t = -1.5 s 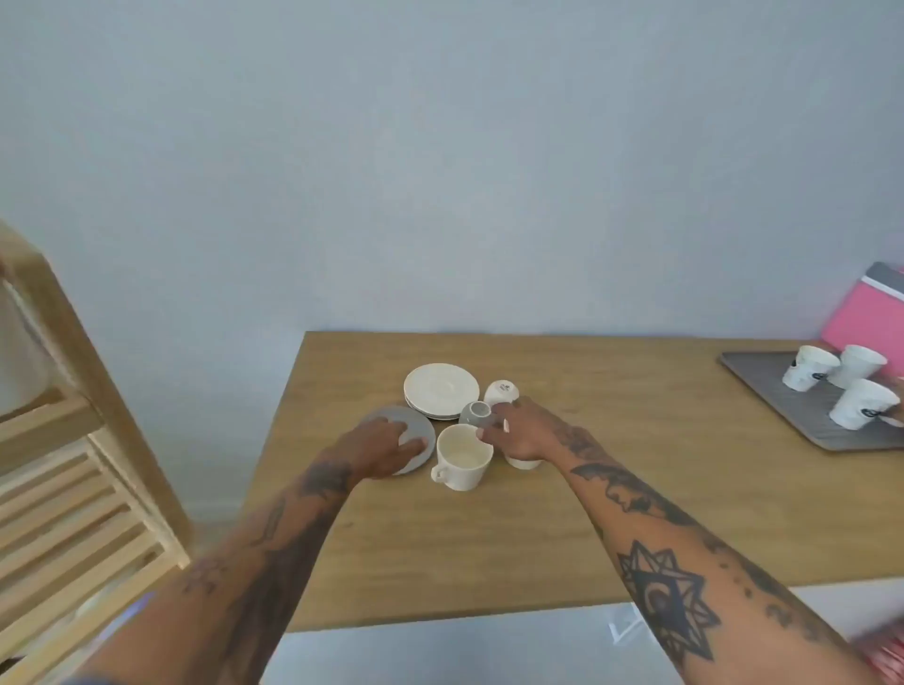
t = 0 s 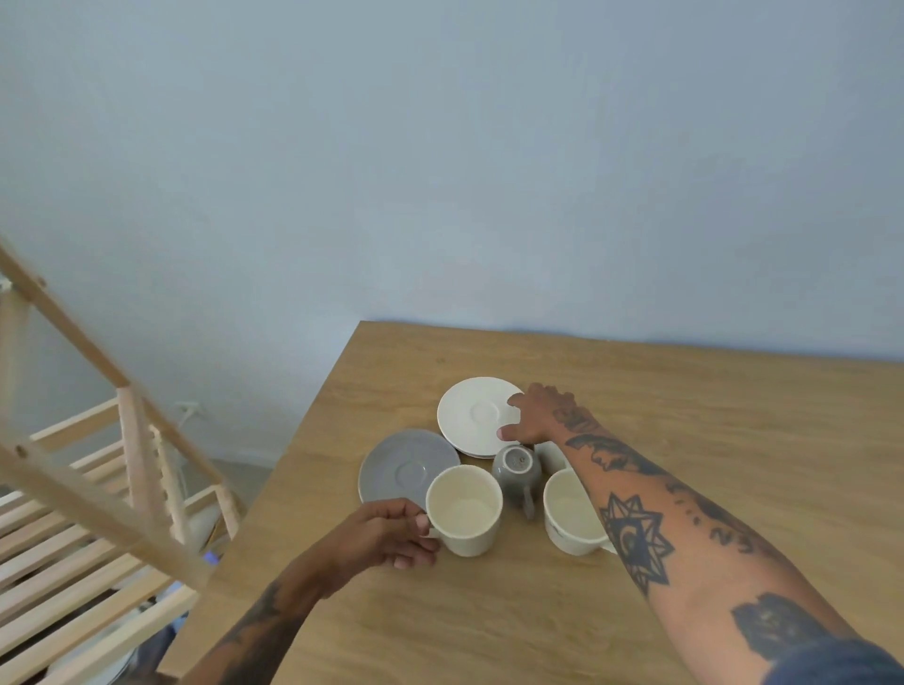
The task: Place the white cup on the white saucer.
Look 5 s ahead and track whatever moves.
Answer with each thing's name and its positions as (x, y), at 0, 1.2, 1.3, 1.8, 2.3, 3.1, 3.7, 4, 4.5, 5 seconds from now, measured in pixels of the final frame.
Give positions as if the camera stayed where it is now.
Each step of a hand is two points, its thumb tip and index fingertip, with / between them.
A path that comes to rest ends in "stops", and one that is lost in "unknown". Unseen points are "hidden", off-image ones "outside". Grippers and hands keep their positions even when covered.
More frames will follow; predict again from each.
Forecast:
plain white cup: (465, 510) (483, 391) (482, 393) (485, 395) (480, 396) (502, 356) (713, 451) (733, 503) (742, 547) (734, 555)
large white saucer: (480, 414) (480, 414) (480, 414) (472, 420) (471, 420) (498, 383) (715, 489) (726, 540) (740, 581) (730, 593)
left hand: (432, 523)/(431, 533) (456, 401)/(452, 407) (454, 403)/(449, 412) (463, 377)/(452, 412) (459, 381)/(453, 408) (479, 338)/(470, 367) (703, 436)/(673, 457) (728, 497)/(686, 508) (728, 535)/(686, 537) (726, 553)/(692, 556)
right hand: (500, 432)/(512, 403) (505, 438)/(529, 405) (509, 435)/(531, 404) (491, 378)/(511, 410) (494, 370)/(510, 394) (522, 328)/(528, 353) (763, 424)/(750, 457) (775, 478)/(760, 516) (780, 516)/(767, 533) (771, 511)/(762, 545)

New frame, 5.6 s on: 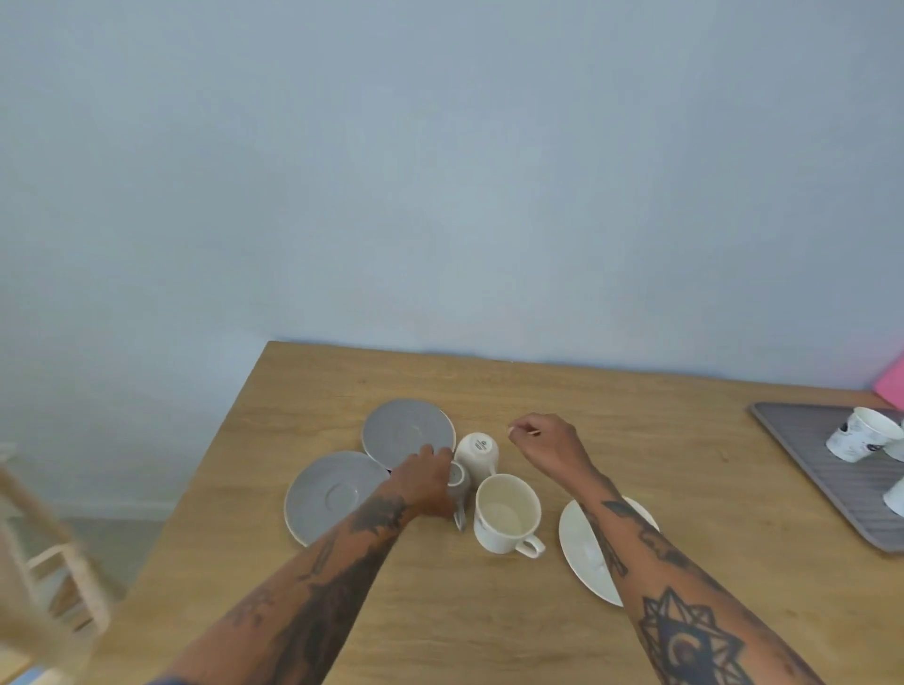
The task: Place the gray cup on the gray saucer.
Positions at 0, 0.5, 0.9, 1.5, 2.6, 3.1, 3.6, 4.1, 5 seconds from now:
gray cup: (453, 483) (432, 431) (400, 423) (339, 475) (319, 484) stops
small white cup: (476, 456) (476, 456) (476, 456) (476, 456) (476, 456) (476, 456) (476, 445) (474, 445) (401, 414)
left hand: (451, 509)/(445, 458) (439, 457)/(417, 414) (406, 455)/(383, 412) (295, 494)/(291, 492) (362, 424)/(358, 429) (375, 437)/(367, 437) (375, 436)/(366, 437) (369, 437)/(359, 438) (359, 444)/(358, 445)
right hand: (513, 430)/(506, 432) (477, 428)/(476, 441) (430, 439)/(424, 443) (374, 472)/(371, 468) (512, 473)/(515, 484) (493, 482)/(496, 487) (499, 462)/(499, 484) (497, 470)/(494, 475) (429, 418)/(431, 416)

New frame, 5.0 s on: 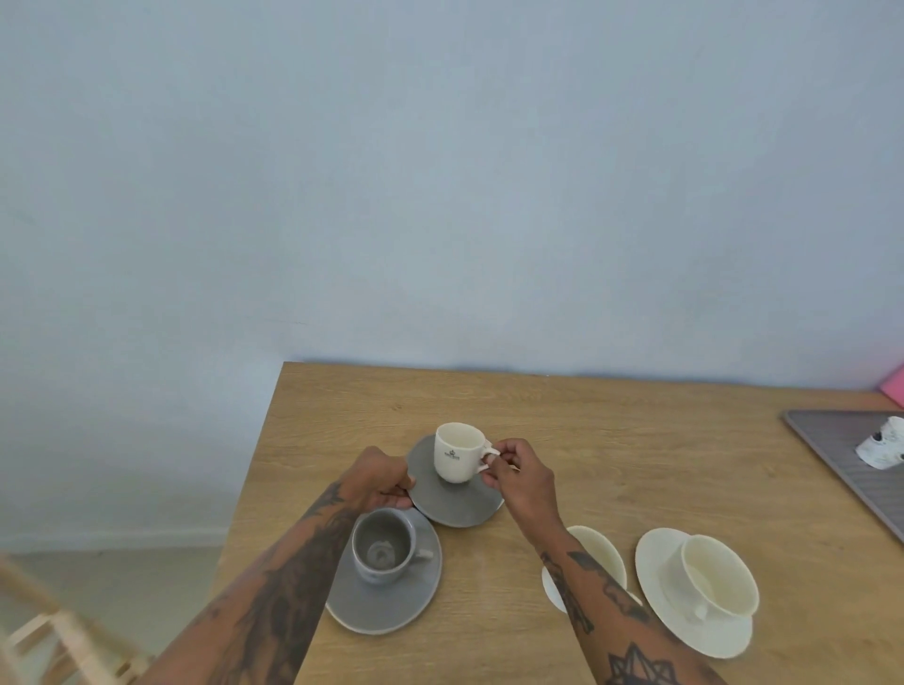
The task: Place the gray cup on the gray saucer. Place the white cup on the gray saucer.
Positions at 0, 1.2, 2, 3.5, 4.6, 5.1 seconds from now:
small white cup: (459, 452) (507, 479) (493, 670) (514, 667) stops
flat gray saucer: (455, 483) (500, 506) outside (497, 662) stops
large white cup with logo: (585, 568) (585, 568) (585, 568) (571, 563) (467, 447) (471, 447)
small white saucer: hidden hidden (479, 488) (479, 488) (462, 481) (463, 476)
left hand: (410, 486)/(409, 487) (449, 530)/(454, 527) outside (471, 511)/(471, 505) (437, 495)/(428, 450) (449, 425)/(444, 434)
right hand: (493, 457)/(494, 454) (552, 472)/(541, 483) (540, 659)/(529, 665) (615, 585)/(604, 567) (504, 462)/(493, 455) (502, 434)/(498, 434)

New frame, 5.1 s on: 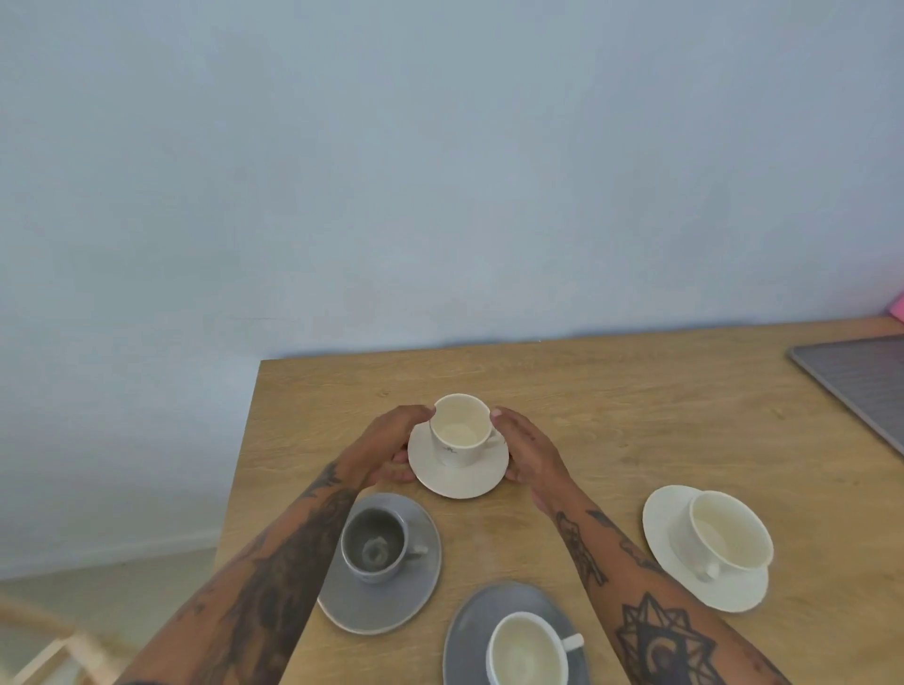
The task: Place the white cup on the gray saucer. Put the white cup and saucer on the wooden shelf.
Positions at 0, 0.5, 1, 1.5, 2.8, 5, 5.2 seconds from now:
large white cup with logo: (462, 428) (483, 412) (565, 320) (531, 435) hidden outside outside
small white saucer: (458, 458) (481, 439) (550, 353) (524, 467) hidden outside outside
left hand: (435, 409)/(432, 418) (457, 397)/(455, 400) (534, 301)/(500, 305) (507, 445)/(457, 460) unknown
right hand: (491, 412)/(488, 411) (515, 404)/(511, 396) (622, 299)/(604, 302) (601, 402)/(571, 398) unknown

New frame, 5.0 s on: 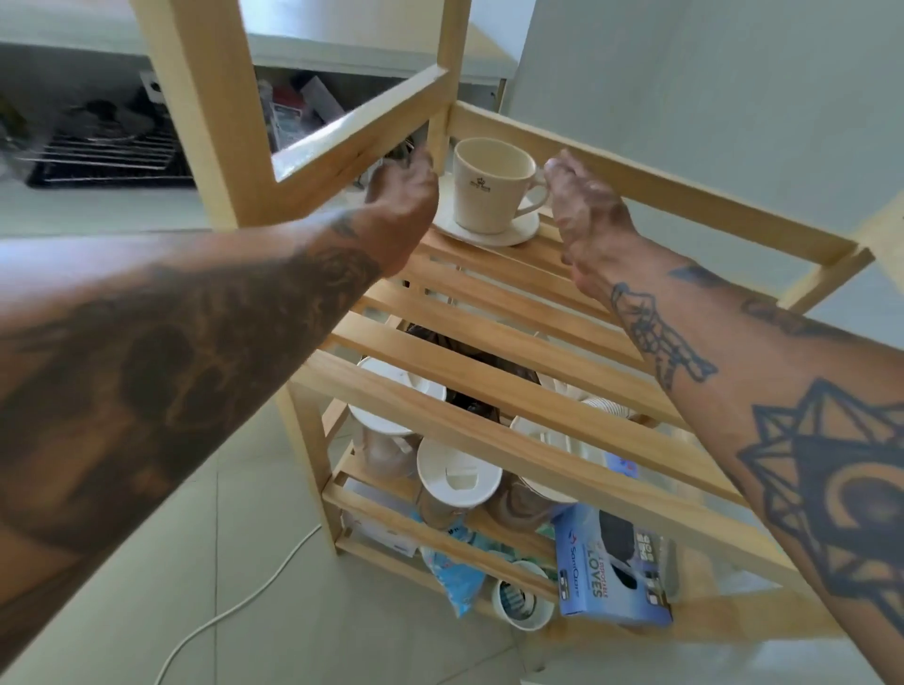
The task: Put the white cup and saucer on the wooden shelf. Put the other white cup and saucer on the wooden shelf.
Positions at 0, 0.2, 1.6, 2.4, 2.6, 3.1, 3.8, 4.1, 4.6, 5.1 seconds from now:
plain white cup: hidden hidden hidden hidden hidden hidden (532, 270) (478, 248) (455, 260) (474, 267)
large white saucer: hidden hidden hidden hidden hidden hidden (515, 344) (469, 295) (450, 304) (474, 311)

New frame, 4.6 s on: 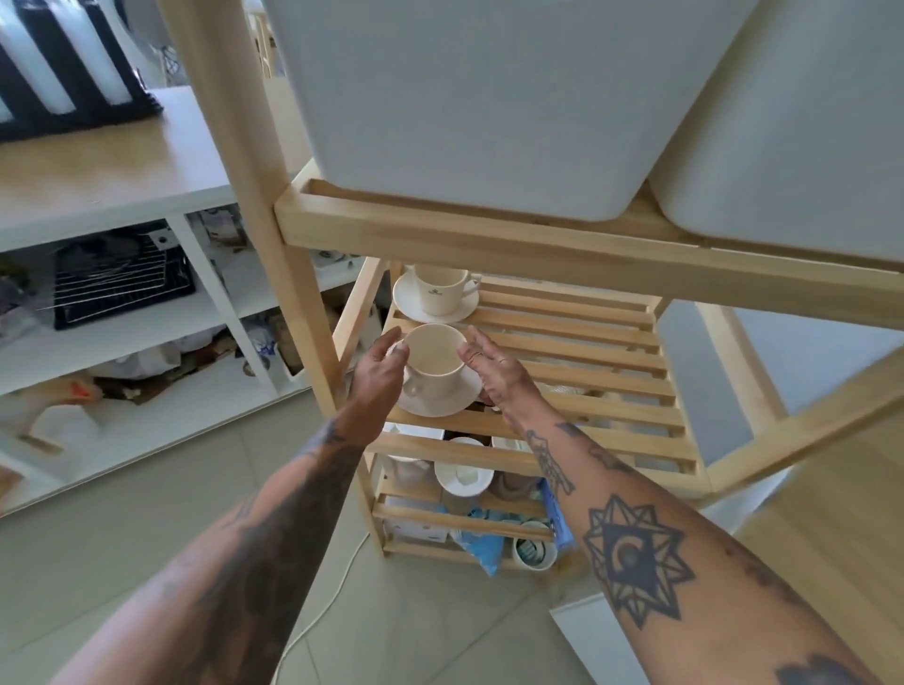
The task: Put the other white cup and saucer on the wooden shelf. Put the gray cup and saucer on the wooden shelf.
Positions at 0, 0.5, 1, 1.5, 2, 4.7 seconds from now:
plain white cup: (434, 359) (447, 372) (447, 372) hidden hidden hidden
large white saucer: (436, 383) (452, 396) (452, 396) hidden hidden hidden
gray cup: outside outside outside outside outside (609, 313)
gray saucer with center indent: outside outside outside outside outside (597, 323)
left hand: (407, 344)/(401, 329) (474, 391)/(468, 371) outside outside outside (595, 302)/(586, 308)
right hand: (458, 340)/(467, 325) (636, 400)/(626, 366) outside outside outside (629, 310)/(628, 310)

